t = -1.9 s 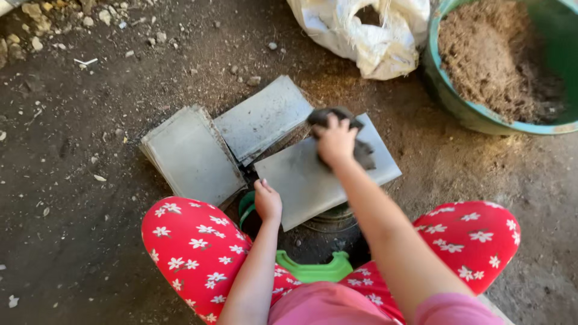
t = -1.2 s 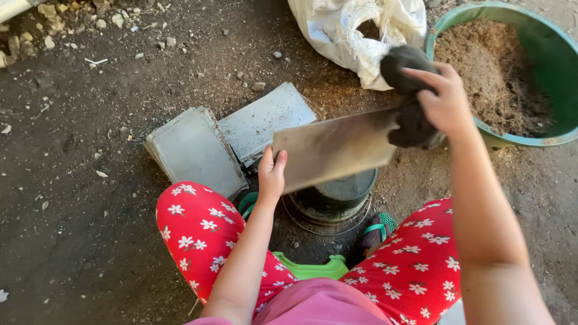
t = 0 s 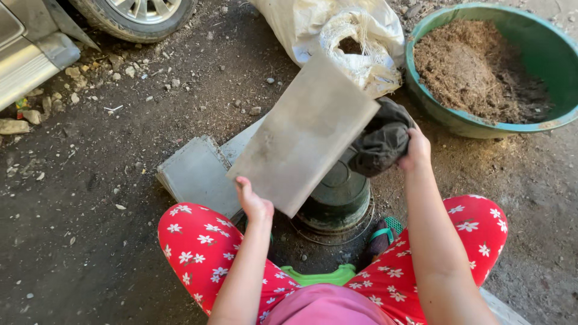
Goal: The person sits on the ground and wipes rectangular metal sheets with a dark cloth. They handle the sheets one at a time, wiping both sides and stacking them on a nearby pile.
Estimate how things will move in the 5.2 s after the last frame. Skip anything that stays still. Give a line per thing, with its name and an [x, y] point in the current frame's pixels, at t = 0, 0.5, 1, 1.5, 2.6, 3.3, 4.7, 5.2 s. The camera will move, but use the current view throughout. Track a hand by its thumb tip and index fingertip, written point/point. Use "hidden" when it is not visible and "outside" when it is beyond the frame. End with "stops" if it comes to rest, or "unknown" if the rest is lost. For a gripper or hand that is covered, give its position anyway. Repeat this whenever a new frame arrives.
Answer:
dark cloth: [379, 137] [326, 167] [324, 175] [322, 183] [322, 183] [327, 173] [317, 166] [351, 128]
rectangular metal sheet: [303, 134] [291, 68] [375, 124] outside outside stops
rust-stained metal sheet: [199, 176] [199, 176] [199, 176] [199, 176] [199, 176] [199, 176] [161, 137] [288, 158]
left hand: [240, 178]/[242, 170] [237, 141]/[241, 132] [281, 159]/[304, 151] [233, 165]/[228, 154] [228, 177]/[220, 171] [226, 207]/[229, 203] [188, 172]/[182, 172] [272, 202]/[271, 193]
right hand: [407, 128]/[401, 114] [332, 170]/[324, 153] [389, 159]/[390, 147] outside [476, 243]/[482, 228] [307, 187]/[307, 171] [302, 184]/[300, 167] [359, 128]/[359, 106]

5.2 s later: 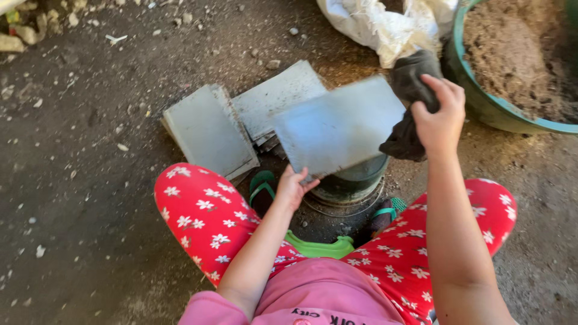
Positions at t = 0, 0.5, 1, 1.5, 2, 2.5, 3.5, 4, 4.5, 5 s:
dark cloth: [411, 104] [359, 139] [388, 98] [385, 126] [329, 149] [434, 136] [423, 135] [358, 51] [425, 80] [440, 103]
rust-stained metal sheet: [339, 126] [344, 158] [343, 156] [341, 162] [343, 151] [335, 146] [345, 99] [376, 95] [354, 107] [350, 118]
left hand: [306, 168]/[305, 160] [303, 195]/[304, 190] [285, 164]/[289, 165] [285, 166]/[288, 165] [285, 163]/[288, 161] [284, 159]/[284, 155] [278, 114]/[282, 107] [317, 77]/[314, 64] [294, 114]/[295, 110] [275, 137]/[274, 129]
right hand: [422, 105]/[428, 81] [348, 158]/[346, 141] [384, 107]/[375, 95] [367, 126]/[360, 113] [319, 161]/[311, 155] [419, 125]/[423, 109] [436, 116]/[446, 98] [339, 74]/[324, 50] [424, 75]/[429, 38] [456, 84]/[449, 73]

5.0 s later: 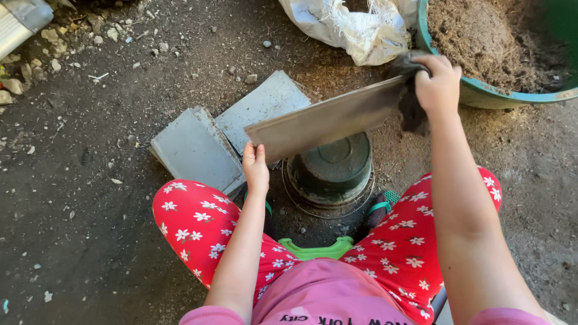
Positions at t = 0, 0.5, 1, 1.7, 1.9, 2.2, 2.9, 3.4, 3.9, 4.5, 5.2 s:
dark cloth: [412, 92] [392, 126] [378, 120] [404, 116] [333, 117] [326, 136] [307, 158] [426, 98] [299, 64] [432, 88] [408, 94]
rust-stained metal sheet: [330, 119] [344, 139] [317, 151] [322, 155] [330, 161] [330, 166] [328, 157] [317, 153] [309, 161] [309, 155] [305, 163]
left hand: [261, 148]/[259, 140] [273, 167]/[286, 165] [286, 179]/[279, 170] [284, 183]/[274, 174] [287, 182]/[278, 174] [285, 188]/[279, 182] [279, 186]/[273, 180] [261, 160]/[249, 151] [175, 70]/[196, 53] [356, 161]/[376, 140] [244, 146]/[238, 155]
right hand: [423, 72]/[415, 62] [410, 109]/[403, 93] [391, 112]/[382, 92] [382, 100]/[378, 88] [324, 127]/[316, 123] [312, 145]/[308, 140] [298, 183]/[286, 166] [418, 96]/[419, 79] [308, 84]/[283, 70] [438, 88]/[440, 69] [404, 97]/[399, 79]

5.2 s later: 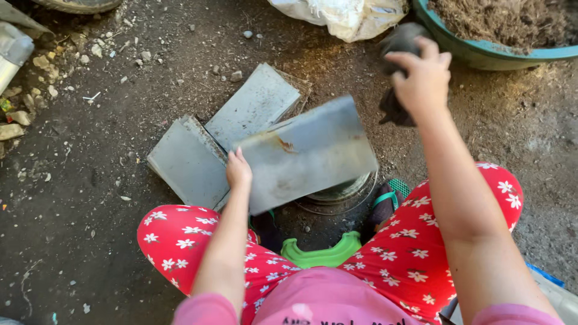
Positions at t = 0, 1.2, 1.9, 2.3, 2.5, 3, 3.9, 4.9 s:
dark cloth: [402, 72] [360, 93] [391, 72] [268, 117] [369, 88] [390, 112] [477, 87] [348, 125]
rust-stained metal sheet: [304, 155] [319, 156] [312, 142] [325, 123] [301, 139] [289, 94] [333, 150] [336, 154]
left hand: [240, 146]/[237, 155] [254, 167]/[255, 174] [246, 145]/[246, 145] [244, 130]/[244, 124] [239, 144]/[243, 150] [212, 142]/[215, 151] [308, 197]/[316, 194] [277, 172]/[283, 169]
right hand: [398, 76]/[389, 56] [358, 101]/[349, 92] [387, 77]/[381, 56] [271, 132]/[247, 113] [372, 91]/[359, 78] [419, 80]/[404, 76] [520, 87]/[505, 65] [333, 131]/[325, 122]

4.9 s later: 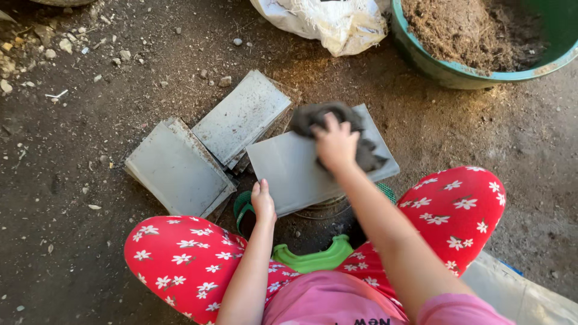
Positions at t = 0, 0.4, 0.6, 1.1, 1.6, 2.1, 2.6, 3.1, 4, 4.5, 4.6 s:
dark cloth: [336, 134] [357, 97] [300, 149] [367, 135] [355, 144] [339, 155] stops
rust-stained metal sheet: [321, 162] [312, 161] [307, 158] [258, 128] [370, 98] outside [497, 301] [472, 290] hidden hidden hidden
bunch of speckled metal sheets: [241, 116] [241, 116] [241, 116] [241, 116] [241, 116] [241, 116] [241, 116] [241, 116] [247, 125] [249, 126] [252, 125]
left hand: [264, 179]/[269, 177] [253, 179]/[258, 178] [249, 179]/[254, 177] [212, 174]/[217, 172] [294, 165]/[295, 154] [244, 123]/[243, 111] [236, 151]/[232, 136] [152, 155]/[146, 141] [224, 138]/[209, 134] [231, 140]/[220, 150] [234, 142]/[223, 154]
right hand: [322, 139]/[314, 131] [343, 104]/[334, 101] [285, 168]/[272, 153] [372, 123]/[370, 107] [385, 150]/[389, 131] outside [482, 316]/[484, 316] [514, 202]/[518, 189] [248, 183]/[257, 190] [253, 177]/[264, 194] [257, 179]/[269, 193]

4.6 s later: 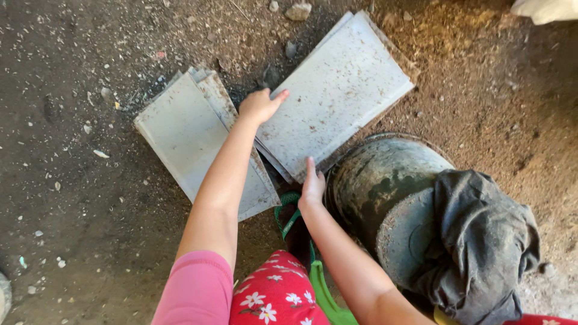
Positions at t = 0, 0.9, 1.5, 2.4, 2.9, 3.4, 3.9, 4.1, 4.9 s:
bunch of speckled metal sheets: [334, 96] [217, 125] [175, 147] [175, 147] [175, 147] [175, 147] [175, 147] [175, 147] hidden
bunch of dirt-edged metal sheets: hidden [338, 81] [338, 81] [343, 92] [343, 92] [338, 85] [239, 105] [207, 130] [184, 140]
left hand: [291, 91]/[270, 97] [194, 158]/[209, 164] [200, 130]/[179, 118] [295, 108]/[276, 95] [288, 114]/[268, 108] [292, 71]/[273, 88] [193, 152]/[197, 164] [190, 182]/[199, 191] [306, 130]/[269, 103]
right hand: [309, 152]/[316, 163] [279, 163]/[286, 155] [293, 153]/[298, 139] [307, 160]/[326, 163] [315, 156]/[321, 160] [323, 144]/[316, 146] [272, 178]/[269, 173] [257, 183]/[264, 180] [303, 183]/[305, 170]

